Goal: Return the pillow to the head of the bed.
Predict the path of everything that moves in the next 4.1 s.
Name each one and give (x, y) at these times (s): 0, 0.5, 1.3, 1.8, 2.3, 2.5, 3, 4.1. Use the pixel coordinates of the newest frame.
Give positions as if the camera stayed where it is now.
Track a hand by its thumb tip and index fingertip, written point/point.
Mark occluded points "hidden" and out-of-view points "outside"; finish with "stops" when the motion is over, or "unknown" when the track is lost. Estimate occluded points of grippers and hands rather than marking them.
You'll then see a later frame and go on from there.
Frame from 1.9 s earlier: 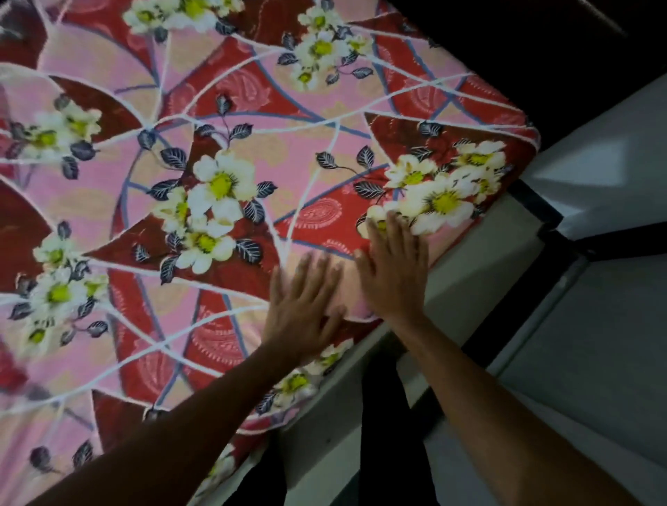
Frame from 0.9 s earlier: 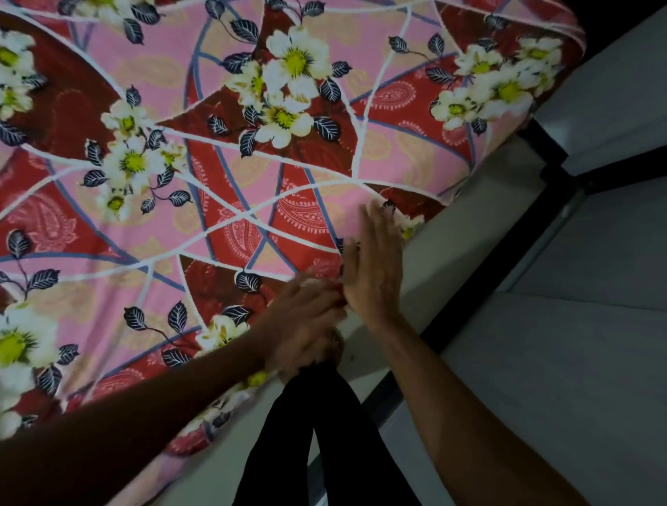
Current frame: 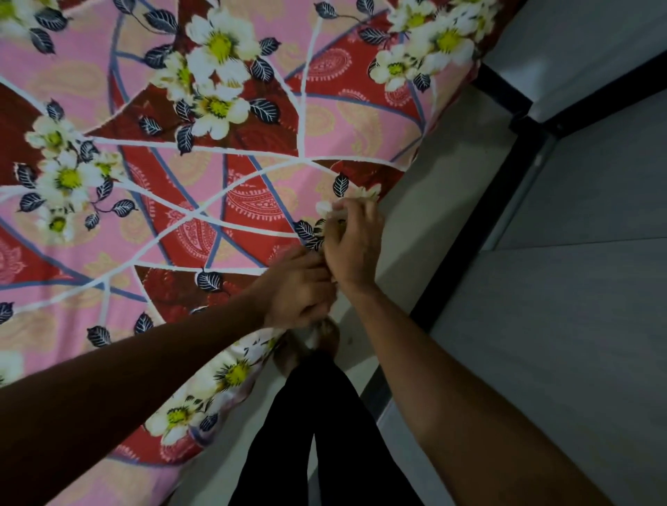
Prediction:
pink and red floral bedsheet: (177, 167) (178, 173) (194, 155) (109, 231) (67, 240) (96, 220) (215, 107) (217, 22)
left hand: (333, 296)/(326, 292) (330, 260)/(335, 226) (336, 253)/(332, 206) (211, 332)/(214, 319) (119, 308)/(104, 269) (172, 292)/(156, 251) (282, 115)/(255, 85) outside
right hand: (334, 216)/(337, 208) (348, 249)/(349, 243) (358, 218)/(371, 207) (178, 263)/(183, 237) (212, 212)/(227, 173) (254, 161)/(282, 133) (319, 53)/(323, 23) outside

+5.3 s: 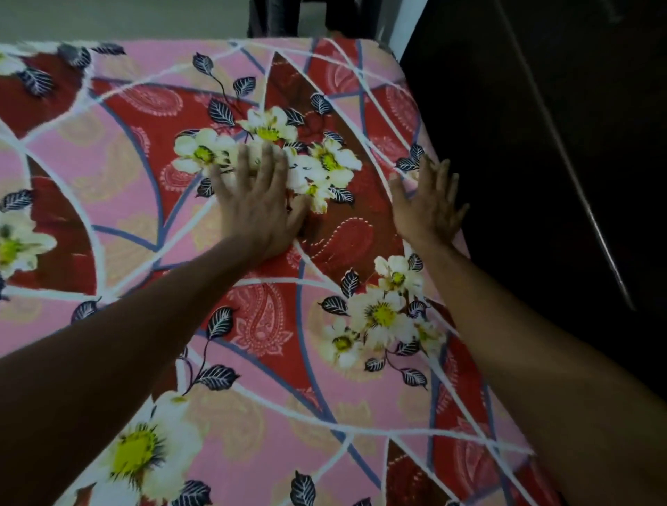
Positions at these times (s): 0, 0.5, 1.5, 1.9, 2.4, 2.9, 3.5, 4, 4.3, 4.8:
pink and red floral bedsheet: (229, 282) (225, 238) (282, 187) (242, 241) (256, 261) (218, 296) (220, 347) (183, 263) stops
left hand: (310, 193)/(279, 149) (237, 92)/(213, 65) (450, 173)/(450, 133) (300, 143)/(283, 123) (421, 243)/(402, 198) (323, 235)/(303, 190) (445, 408)/(433, 345) (374, 397)/(361, 339) (451, 502)/(443, 429) outside/(378, 458)
right hand: (396, 176)/(429, 155) (248, 119)/(254, 80) (441, 78)/(433, 93) (325, 128)/(317, 121) (458, 210)/(455, 223) (345, 253)/(350, 220) (477, 361)/(500, 338) (395, 413)/(404, 367) (496, 467)/(518, 424) (428, 485)/(449, 441)

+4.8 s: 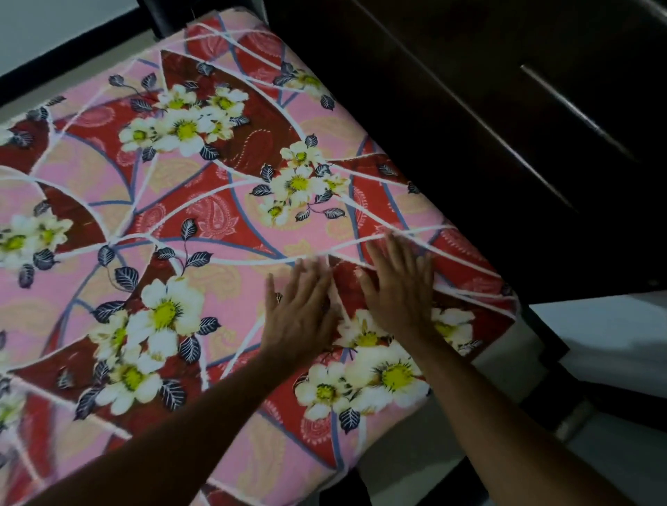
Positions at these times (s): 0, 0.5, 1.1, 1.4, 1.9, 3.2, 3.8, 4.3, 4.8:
pink and red floral bedsheet: (198, 271) (198, 271) (198, 271) (198, 271) (198, 271) outside outside outside outside
left hand: (335, 305)/(325, 271) (333, 431)/(337, 384) (4, 463)/(4, 415) outside outside outside outside outside outside
right hand: (361, 270)/(374, 243) (377, 318)/(402, 293) (35, 400)/(48, 357) outside outside outside outside outside outside

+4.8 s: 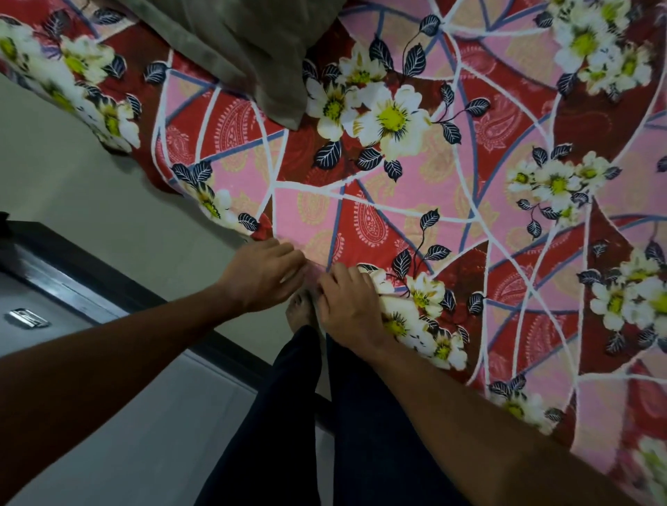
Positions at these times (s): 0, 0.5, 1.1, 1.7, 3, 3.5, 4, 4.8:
pink and red floral bedsheet: (459, 188) (469, 197) (467, 215) (474, 199) (485, 182) (485, 182) (451, 153) (274, 6)
left hand: (305, 265)/(292, 267) (300, 281)/(302, 278) (310, 287)/(305, 286) (315, 292)/(319, 296) (304, 310)/(302, 305) (300, 216)/(293, 206) (237, 140)/(204, 111) (23, 56)/outside
right hand: (322, 293)/(327, 288) (343, 299)/(346, 281) (335, 313)/(335, 305) (345, 313)/(321, 293) (391, 300)/(379, 268) (397, 186)/(399, 153) (279, 254)/(279, 253) (95, 99)/(85, 55)

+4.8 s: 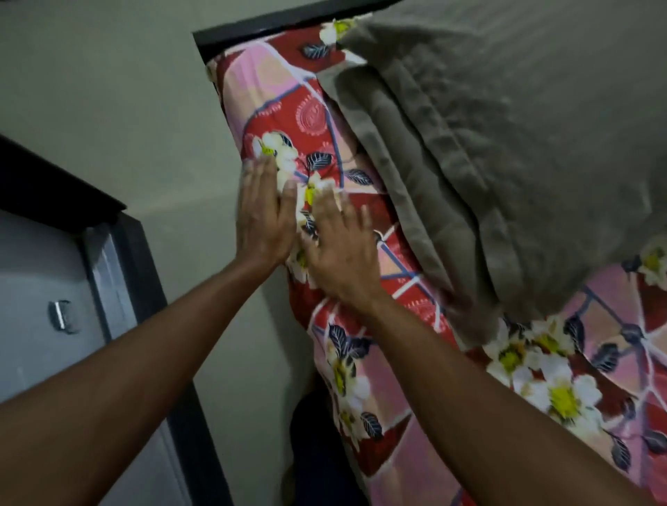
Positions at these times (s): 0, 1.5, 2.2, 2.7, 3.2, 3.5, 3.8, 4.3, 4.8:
stack of grey pillows: (526, 146) (526, 146) (522, 111) (648, 265) outside outside outside stops
left hand: (286, 180)/(265, 156) outside unknown
right hand: (308, 229)/(323, 192) outside outside/(653, 176) unknown

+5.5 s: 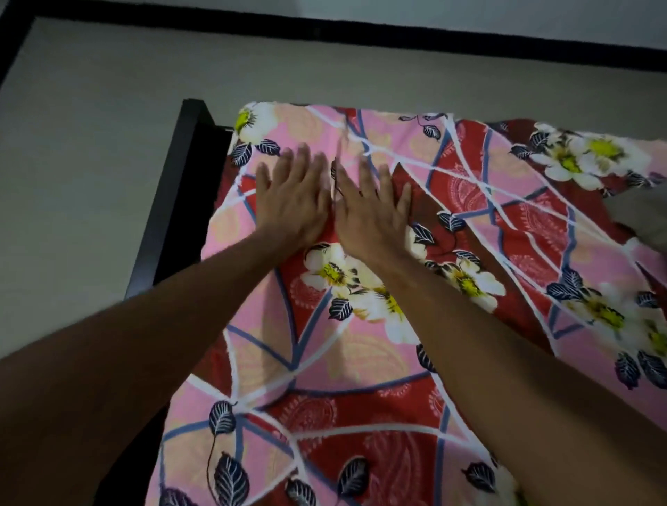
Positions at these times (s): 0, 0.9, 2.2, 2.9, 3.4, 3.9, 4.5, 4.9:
pink and red floral bedsheet: (417, 323) (374, 259) (371, 278) (388, 282) (381, 292) (370, 313) (364, 370) (388, 355)
left hand: (327, 186)/(318, 153) (223, 97)/(217, 107) (230, 153)/(245, 183) (227, 174)/(227, 193) (224, 224)/(241, 237) (199, 281)/(208, 270) (148, 327)/(162, 323) (226, 273)/(234, 268)
right hand: (339, 196)/(342, 164) (296, 111)/(320, 80) (329, 188)/(336, 159) (280, 191)/(292, 157) (240, 176)/(241, 158) (179, 283)/(173, 250) (156, 347)/(151, 327) (234, 329)/(233, 273)

